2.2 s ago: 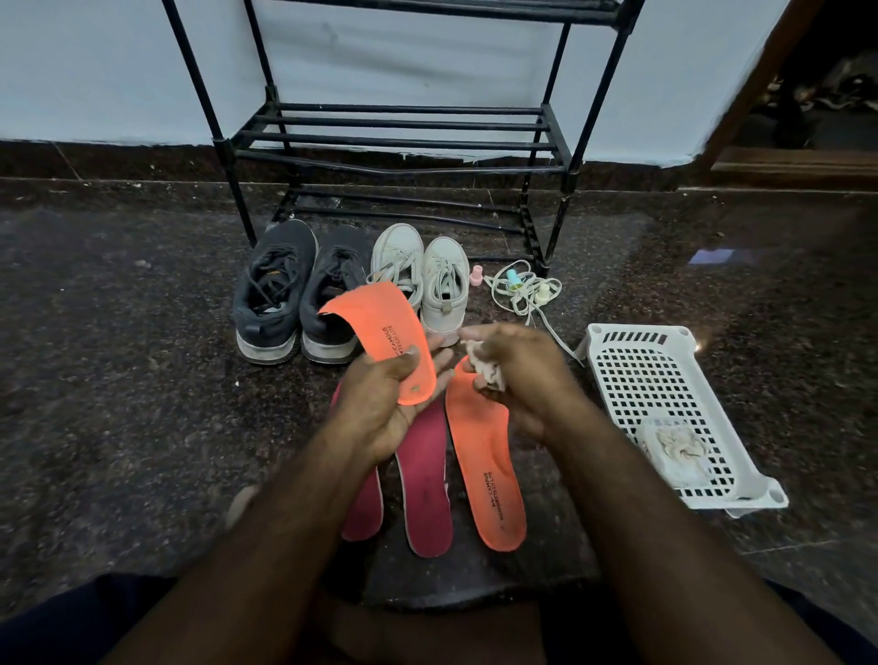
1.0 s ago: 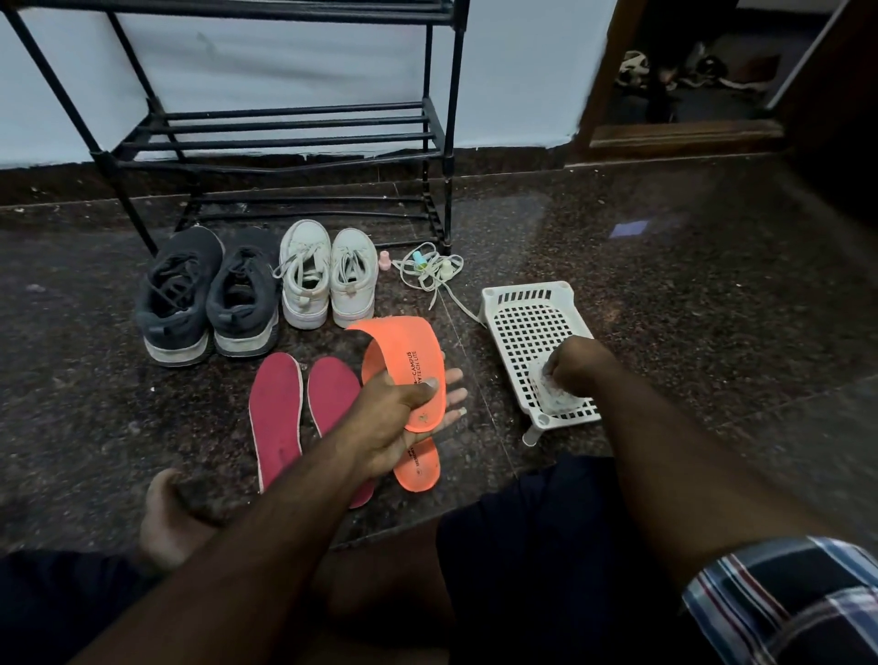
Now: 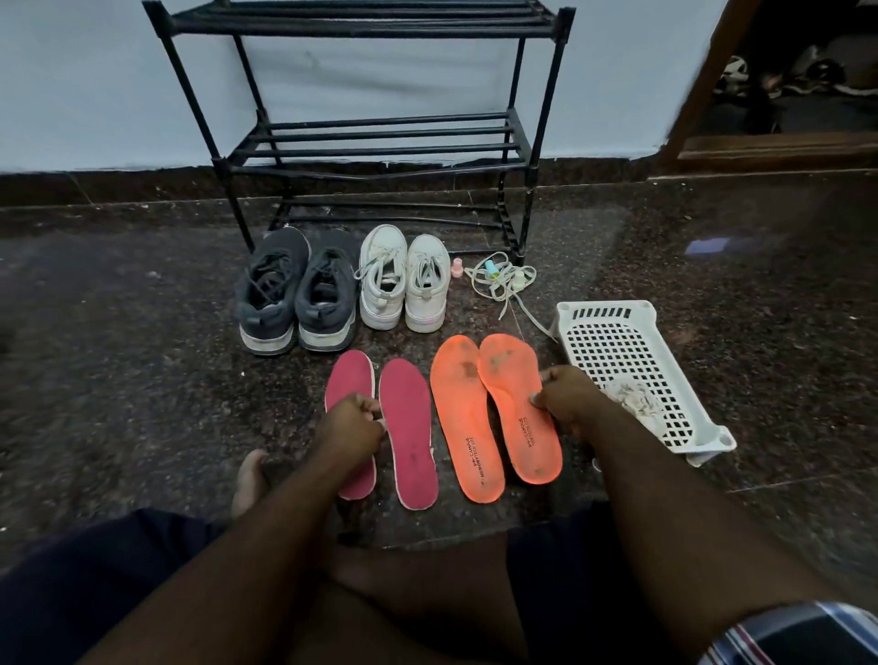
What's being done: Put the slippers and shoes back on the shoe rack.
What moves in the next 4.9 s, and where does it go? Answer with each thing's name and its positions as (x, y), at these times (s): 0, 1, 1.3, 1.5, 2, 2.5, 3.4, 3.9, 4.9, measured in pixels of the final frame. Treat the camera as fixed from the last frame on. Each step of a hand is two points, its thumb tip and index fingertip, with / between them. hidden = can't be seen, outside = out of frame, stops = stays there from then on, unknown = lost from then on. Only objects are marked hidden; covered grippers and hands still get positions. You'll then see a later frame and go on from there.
orange insole slipper: (521, 407) (502, 395) (502, 395) (502, 395) (502, 395) (502, 395) (502, 395) (502, 395) (513, 387)
pink insole slipper: (350, 411) (340, 423) (347, 418) (337, 378) (300, 240) (284, 126) (280, 137) stops
pink insole slipper: (409, 432) (388, 427) (395, 402) (398, 370) (366, 242) (340, 117) (319, 134) stops
left hand: (381, 426)/(381, 418) (352, 454)/(336, 442) (363, 451)/(364, 421) (355, 419)/(349, 378) (314, 316)/(307, 254) (272, 177)/(277, 148) (265, 155)/(260, 143) (325, 244)/(327, 237) (469, 438)/(441, 420)
right hand: (533, 400)/(537, 397) (413, 450)/(432, 434) (422, 428)/(426, 415) (433, 405)/(428, 381) (400, 305)/(392, 269) (361, 157)/(356, 137) (332, 144)/(340, 147) (388, 219)/(387, 206) (505, 334)/(512, 330)

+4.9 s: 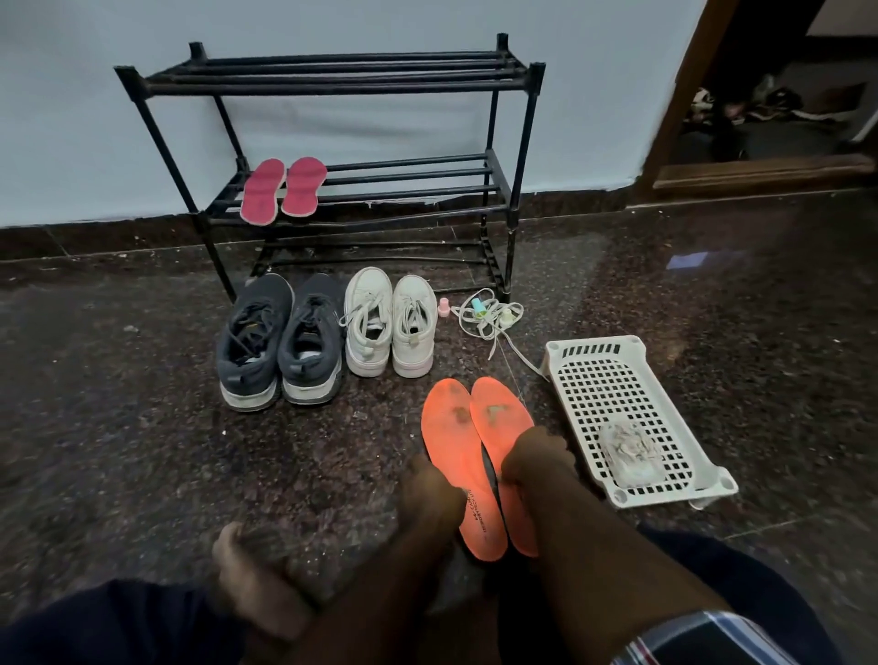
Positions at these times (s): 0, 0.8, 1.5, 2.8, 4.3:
orange insole slipper: (506, 446) (483, 345) (412, 176) (407, 187) (407, 187)
orange insole slipper: (460, 463) (410, 365) (372, 177) (362, 193) (362, 193)
dark grey sneaker: (255, 343) (255, 343) hidden (224, 332) (220, 432)
dark grey sneaker: (313, 340) (313, 340) (313, 340) (310, 334) (366, 430)
left hand: (464, 493)/(434, 473) (384, 380)/(397, 342) (358, 197)/(364, 175) (238, 402)/(238, 368) (362, 442)/(350, 421)
right hand: (495, 385)/(502, 377) (508, 364)/(501, 331) (436, 184)/(427, 167) (303, 395)/(296, 349) (365, 406)/(360, 409)

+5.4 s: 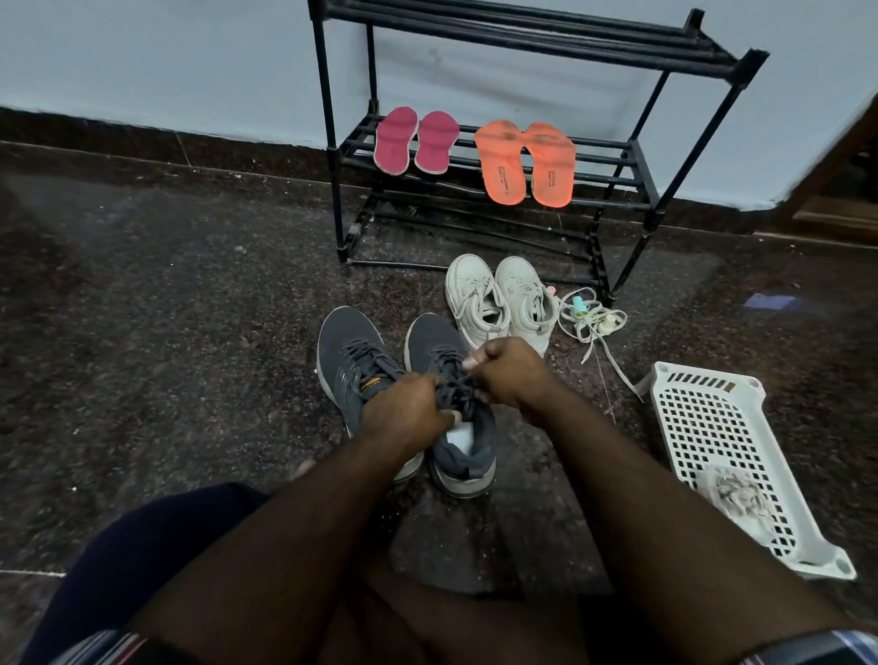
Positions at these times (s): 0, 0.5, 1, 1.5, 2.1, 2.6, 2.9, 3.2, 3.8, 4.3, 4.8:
dark grey sneaker: (361, 380) (361, 380) (361, 380) (361, 380) (361, 380) (361, 380) (364, 400) (360, 403) (359, 404) (360, 396) (364, 398)
dark grey sneaker: (451, 403) (455, 408) (456, 407) (456, 407) (454, 404) (448, 409) (426, 405) stops
left hand: (462, 417)/(447, 392) (446, 411)/(462, 402) (465, 403)/(467, 392) (451, 413)/(450, 397) (443, 414)/(443, 390) (410, 352)/(414, 334) (357, 397)/(336, 395) (354, 389)/(354, 392) (363, 378)/(364, 381) (354, 348)/(359, 356) (349, 394)/(353, 381)
right hand: (471, 374)/(469, 377) (465, 410)/(474, 419) (470, 416)/(475, 428) (465, 420)/(474, 407) (449, 407)/(474, 383) (463, 404)/(471, 378) (404, 381)/(414, 382) (384, 383)/(379, 374) (394, 385)/(394, 382) (395, 381)/(381, 368) (393, 380)/(393, 366)

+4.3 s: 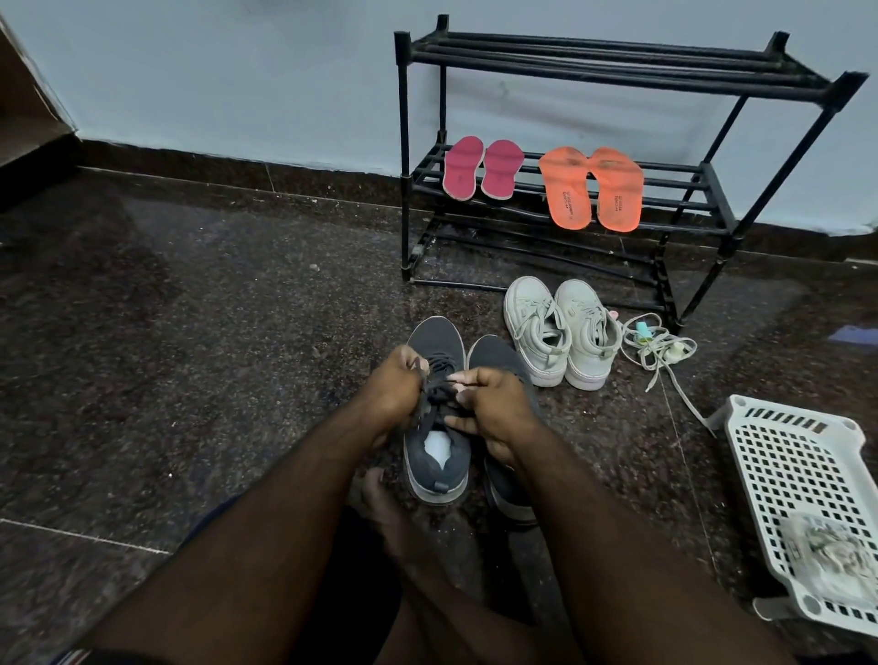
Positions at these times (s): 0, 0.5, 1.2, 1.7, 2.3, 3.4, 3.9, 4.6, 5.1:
left hand: (421, 364)/(425, 371) (413, 407)/(418, 395) (409, 388)/(421, 391) (420, 391)/(427, 393) (430, 412)/(436, 405) (447, 443)/(400, 389) (441, 444)/(404, 385) (447, 442)/(394, 385) (440, 461)/(442, 459)
right hand: (458, 397)/(446, 384) (455, 397)/(455, 383) (447, 399)/(442, 402) (452, 396)/(450, 392) (448, 405)/(445, 392) (438, 405)/(442, 372) (436, 381)/(434, 367) (442, 415)/(449, 363) (538, 457)/(540, 447)

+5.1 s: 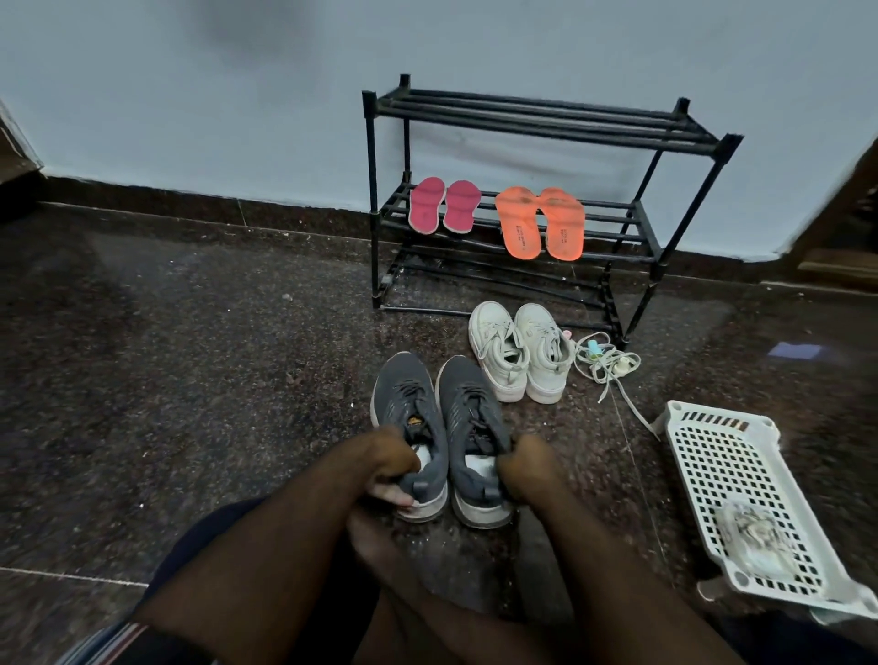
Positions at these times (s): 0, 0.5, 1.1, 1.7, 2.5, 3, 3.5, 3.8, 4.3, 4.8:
dark grey sneaker: (412, 435) (408, 250) (445, 53) (433, 76) (425, 86) stops
dark grey sneaker: (475, 440) (515, 244) (507, 28) (489, 49) (486, 92) stops
white sneaker: (498, 351) (498, 351) (498, 351) (498, 351) (498, 351) (498, 351) (494, 373) (490, 416) (482, 440) (480, 439)
white sneaker: (545, 352) (545, 352) (545, 352) (545, 352) (545, 352) (543, 344) (547, 341) (543, 345) (547, 434) (547, 434)
left hand: (412, 471)/(414, 469) (396, 311)/(402, 276) (430, 38)/(432, 43) (421, 50)/(429, 48) (430, 140)/(420, 129) (492, 404)/(485, 393) (471, 395)/(464, 379) (494, 418)/(480, 390) (485, 441)/(471, 431) (488, 416)/(484, 431)
right hand: (502, 463)/(504, 455) (540, 276)/(539, 255) (518, 47)/(519, 56) (506, 64)/(505, 78) (531, 121)/(536, 114) (538, 390)/(535, 374) (504, 398)/(499, 379) (551, 394)/(555, 357) (589, 424)/(586, 418) (510, 432)/(508, 407)

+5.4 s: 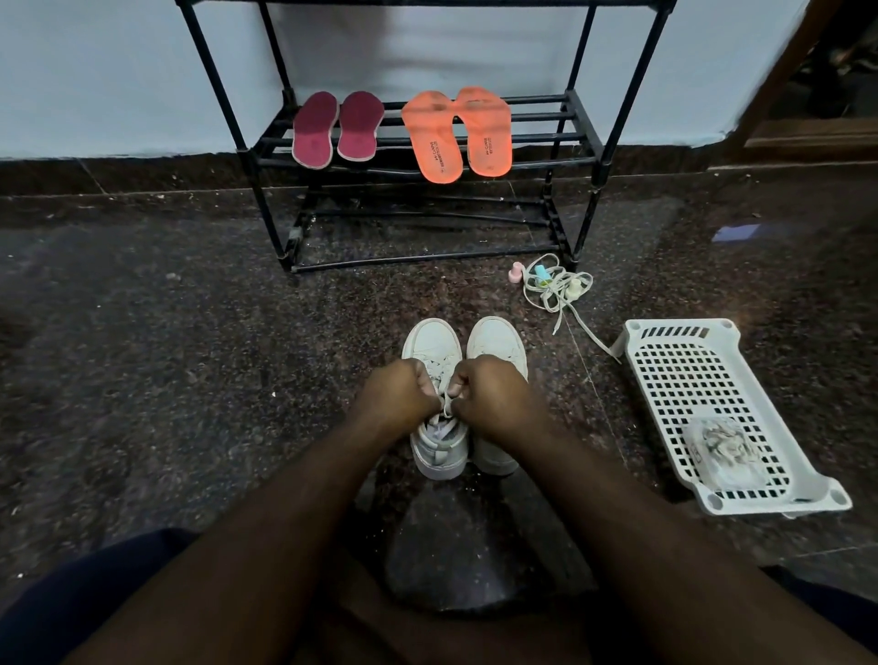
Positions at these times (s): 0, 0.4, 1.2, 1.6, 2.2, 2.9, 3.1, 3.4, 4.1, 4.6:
white sneaker: (436, 398) (436, 397) (437, 396) (436, 397) (434, 397) (434, 398) (436, 400) (435, 383) (439, 400) (468, 306)
white sneaker: (497, 391) (497, 391) (497, 391) (497, 391) (497, 391) (497, 391) (497, 391) (501, 396) (503, 396) (554, 298)
left hand: (432, 402)/(427, 399) (432, 397)/(410, 379) (425, 420)/(415, 392) (444, 396)/(418, 378) (425, 405)/(419, 392) (430, 416)/(419, 395) (447, 397)/(428, 369) (497, 391)/(486, 381) (445, 434)/(433, 429) (469, 341)/(453, 338)
right hand: (459, 402)/(456, 395) (455, 383)/(456, 367) (456, 379)/(452, 376) (460, 408)/(452, 399) (444, 398)/(454, 360) (447, 402)/(457, 353) (542, 360)/(540, 354) (509, 411)/(532, 399) (504, 421)/(518, 425) (566, 327)/(563, 323)

